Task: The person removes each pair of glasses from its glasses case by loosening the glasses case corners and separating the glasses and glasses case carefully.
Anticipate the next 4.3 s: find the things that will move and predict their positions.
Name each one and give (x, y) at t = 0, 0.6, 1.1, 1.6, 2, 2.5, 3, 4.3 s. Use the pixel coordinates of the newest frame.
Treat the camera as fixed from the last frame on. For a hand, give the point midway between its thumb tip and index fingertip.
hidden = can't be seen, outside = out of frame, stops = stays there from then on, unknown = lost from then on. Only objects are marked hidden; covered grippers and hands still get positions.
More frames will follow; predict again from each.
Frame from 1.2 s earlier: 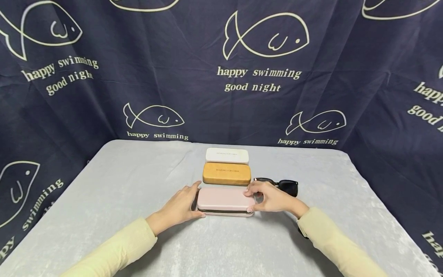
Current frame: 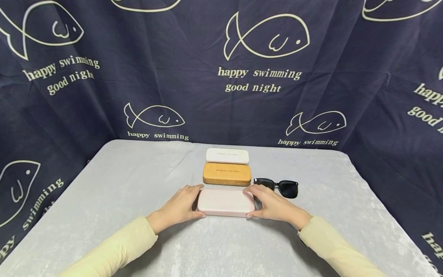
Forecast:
pink glasses case: (226, 202) (225, 202) (227, 203) (218, 202) (206, 198) (190, 193) (177, 185) (168, 173)
left hand: (208, 201) (209, 202) (209, 203) (200, 200) (188, 197) (171, 192) (158, 186) (148, 174)
right hand: (249, 205) (250, 205) (249, 205) (241, 202) (228, 200) (211, 195) (198, 188) (185, 177)

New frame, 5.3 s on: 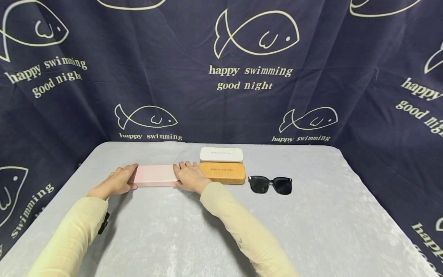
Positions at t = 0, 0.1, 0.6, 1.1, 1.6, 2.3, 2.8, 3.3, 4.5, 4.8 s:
left hand: (140, 176) (140, 176) (147, 174) (164, 172) (186, 174) (201, 174) stops
right hand: (177, 176) (178, 176) (185, 172) (200, 167) (221, 168) (238, 171) (241, 173) stops

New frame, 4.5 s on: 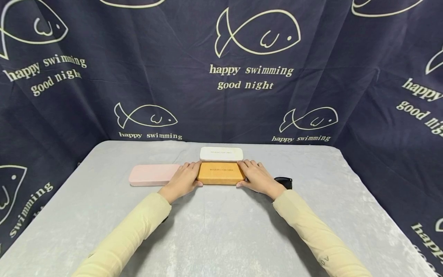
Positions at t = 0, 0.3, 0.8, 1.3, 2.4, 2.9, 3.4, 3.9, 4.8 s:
orange glasses case: (221, 173) (220, 175) (219, 180) (219, 185) stops
left hand: (206, 172) (204, 175) (203, 180) (203, 185) stops
right hand: (241, 174) (240, 175) (240, 181) (239, 186) (239, 190) (238, 191) (238, 192) (238, 192) (238, 188)

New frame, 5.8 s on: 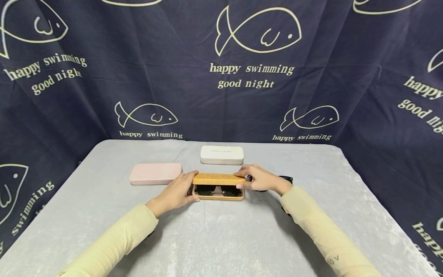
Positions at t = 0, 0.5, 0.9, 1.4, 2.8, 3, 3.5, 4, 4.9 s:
right hand: (239, 181) (239, 176) (239, 175) (239, 171) (234, 173) (232, 176) (227, 184) (226, 189) (224, 189)

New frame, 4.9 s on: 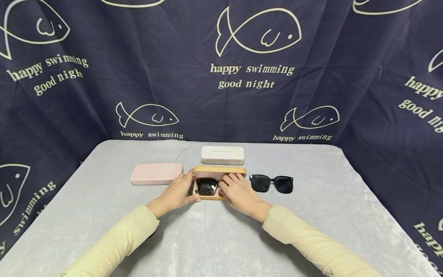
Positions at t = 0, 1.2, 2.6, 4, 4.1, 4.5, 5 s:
black sunglasses: (217, 186) (217, 186) (217, 186) (215, 185) (215, 185) (220, 186) (233, 189)
right hand: (224, 189) (224, 188) (224, 187) (222, 188) (222, 187) (227, 188) (242, 189)

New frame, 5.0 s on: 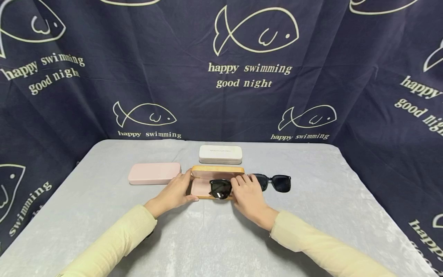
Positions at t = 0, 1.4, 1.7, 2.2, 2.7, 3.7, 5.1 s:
black sunglasses: (230, 189) (267, 192) (271, 195) (274, 198) stops
right hand: (240, 189) (275, 190) (280, 193) (283, 196) (284, 197) (263, 182) (240, 168)

